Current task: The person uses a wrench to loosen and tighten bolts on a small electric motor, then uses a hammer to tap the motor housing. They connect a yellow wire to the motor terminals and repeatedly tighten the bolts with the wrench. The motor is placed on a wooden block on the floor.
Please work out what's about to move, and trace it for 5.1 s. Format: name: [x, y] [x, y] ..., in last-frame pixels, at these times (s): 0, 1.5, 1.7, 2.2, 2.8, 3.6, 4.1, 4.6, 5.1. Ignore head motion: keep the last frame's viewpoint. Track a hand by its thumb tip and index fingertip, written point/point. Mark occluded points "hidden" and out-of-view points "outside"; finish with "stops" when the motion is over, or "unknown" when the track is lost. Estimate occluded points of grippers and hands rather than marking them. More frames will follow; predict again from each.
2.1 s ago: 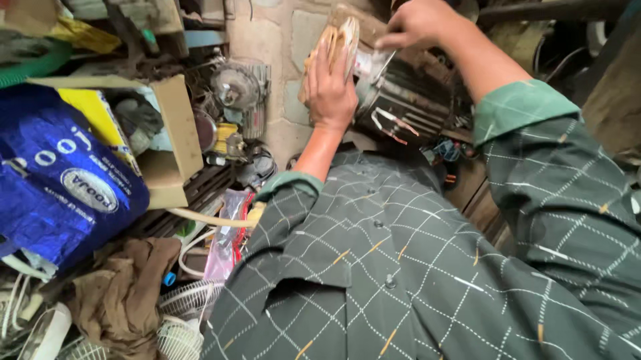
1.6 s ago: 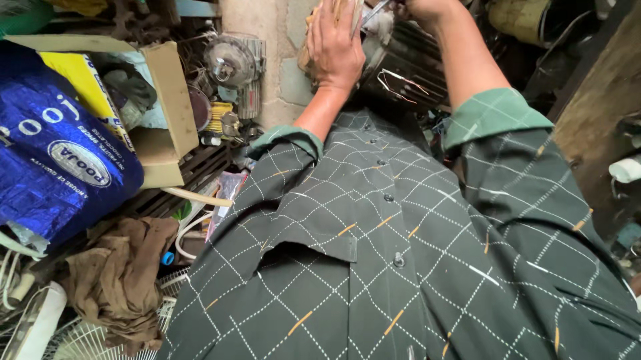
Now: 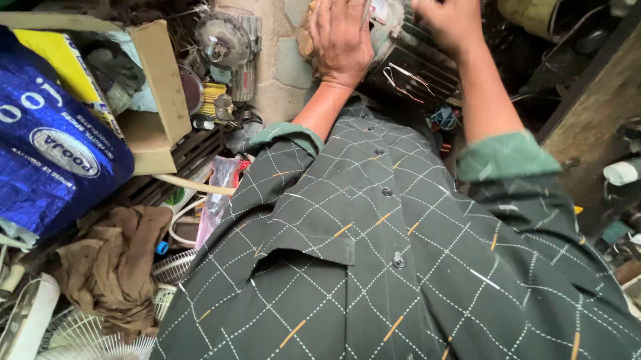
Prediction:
silver open-ended wrench: hidden outside [451, 62] [478, 106] [479, 154] [413, 164] [409, 165] [414, 163] [411, 157]
green ribbed electric motor with pulley: [406, 58] [405, 47] [397, 44] [399, 40] [395, 52] [395, 52] [395, 50] [400, 48] [395, 52]
left hand: [367, 18]/outside [374, 42]/[391, 9] [374, 13]/outside outside [378, 6]/outside [376, 7]/outside [373, 10]/outside [380, 6]/outside [374, 15]/outside
right hand: [416, 1]/outside outside [487, 30]/[473, 43] [510, 96]/[498, 96] [506, 153]/[496, 150] [431, 175]/[424, 174] [427, 177]/[420, 174] [433, 173]/[424, 174] [417, 167]/[415, 170]

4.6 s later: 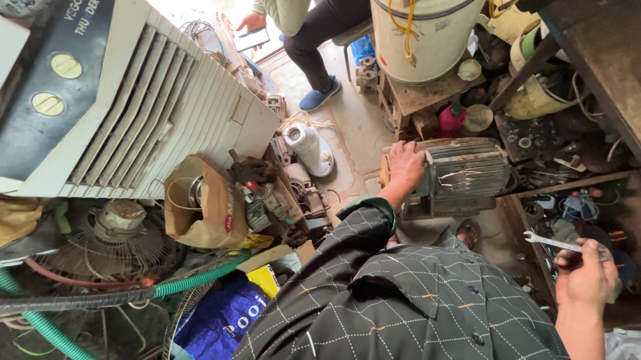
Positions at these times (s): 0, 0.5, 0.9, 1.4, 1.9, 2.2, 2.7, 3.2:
silver open-ended wrench: [560, 244] [548, 238] [522, 232] [485, 226] [440, 223] [431, 227] [442, 222] [444, 226]
green ribbed electric motor with pulley: [456, 170] [454, 174] [456, 173] [456, 175] [458, 185] [459, 192] [466, 192] [471, 188]
left hand: [424, 159]/[425, 152] [424, 165]/[422, 151] [421, 164]/[425, 151] [418, 170]/[421, 159] [419, 171]/[418, 163] [426, 172]/[423, 159] [431, 174]/[432, 170] [440, 191]/[439, 178]
right hand: [592, 242]/[582, 248] [565, 245]/[566, 249] [522, 246]/[521, 236] [479, 242]/[479, 231] [441, 233]/[451, 229] [430, 239]/[441, 232] [442, 232]/[451, 227] [442, 215]/[438, 230]

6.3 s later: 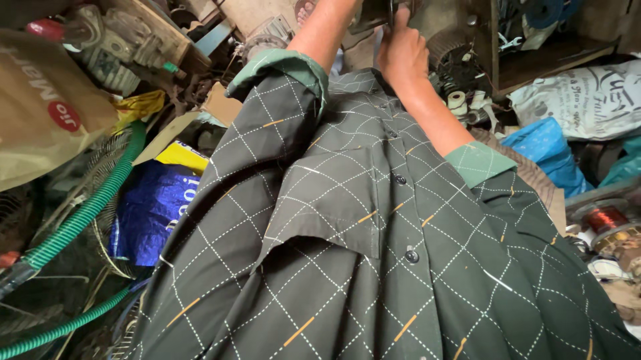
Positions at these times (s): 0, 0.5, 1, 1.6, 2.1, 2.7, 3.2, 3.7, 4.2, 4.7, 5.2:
silver open-ended wrench: [391, 14] outside outside outside outside outside outside outside outside outside outside
right hand: [381, 25]/[401, 15] outside outside outside outside outside outside outside outside outside outside

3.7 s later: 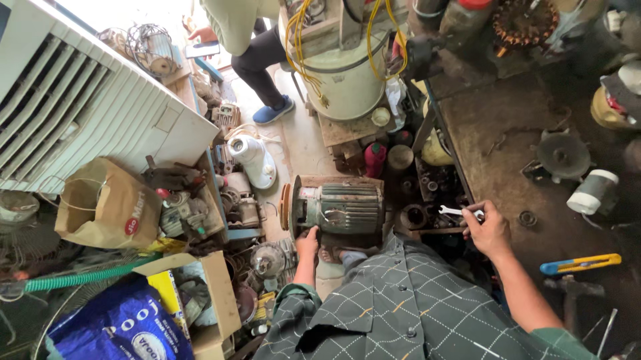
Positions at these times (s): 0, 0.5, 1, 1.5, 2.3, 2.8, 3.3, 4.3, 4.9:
silver open-ended wrench: [459, 212] [477, 194] [500, 185] stops
right hand: [464, 211]/[468, 212] [482, 195]/[487, 197] [511, 182]/[518, 184] [515, 180]/[521, 182] stops

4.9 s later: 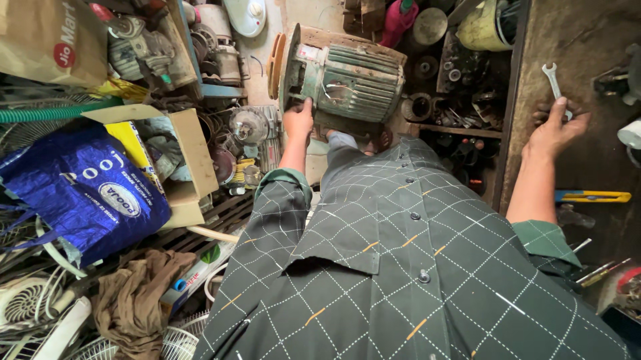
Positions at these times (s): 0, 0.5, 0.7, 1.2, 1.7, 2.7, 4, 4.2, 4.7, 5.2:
silver open-ended wrench: [555, 88] [558, 86] [556, 86] [558, 85] [557, 85] [558, 85] [568, 83] stops
green ribbed electric motor with pulley: [349, 82] [351, 80] [351, 81] [350, 79] [353, 82] [352, 84] [340, 89] [331, 89] [342, 77] [342, 76]
left hand: [311, 90]/[311, 101] [312, 90]/[314, 99] [310, 90]/[312, 101] [311, 90]/[313, 100] [314, 92]/[313, 100] [312, 90]/[313, 98] [303, 58]/[297, 55] [310, 60]/[304, 46] [309, 66]/[306, 51] [307, 69]/[303, 51]
right hand: [569, 87]/[573, 93] [572, 81]/[577, 87] [574, 80]/[577, 85] [575, 79]/[580, 83] [577, 78]/[580, 81] [579, 77]/[582, 82] [332, 61]/[338, 45] [318, 64]/[326, 45] [324, 67]/[323, 50] [325, 66]/[320, 55]

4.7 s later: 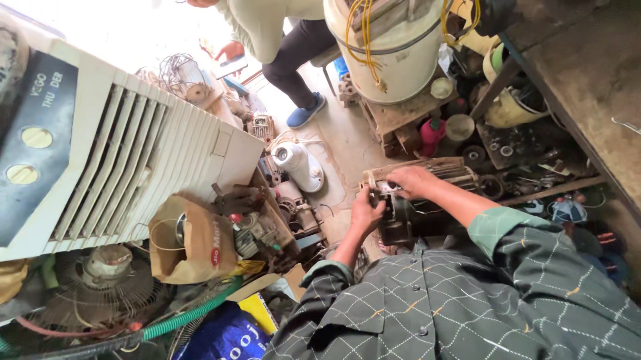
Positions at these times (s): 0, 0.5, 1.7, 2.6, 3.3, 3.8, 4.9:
silver open-ended wrench: [628, 125] [628, 125] [628, 125] [628, 125] [628, 125] [628, 125] [622, 139]
small metal bolt: hidden hidden hidden hidden [402, 182] outside hidden
left hand: [385, 199]/[378, 190] [384, 202]/[375, 191] [387, 201]/[378, 189] [391, 196]/[381, 184] [354, 181]/[403, 162] [439, 156]/[466, 148] [372, 202]/[357, 193]
right hand: [396, 195]/[390, 184] [396, 194]/[389, 188] [400, 194]/[395, 189] [406, 190]/[398, 185] [407, 184]/[408, 176] [615, 153]/[623, 151] [639, 151]/outside

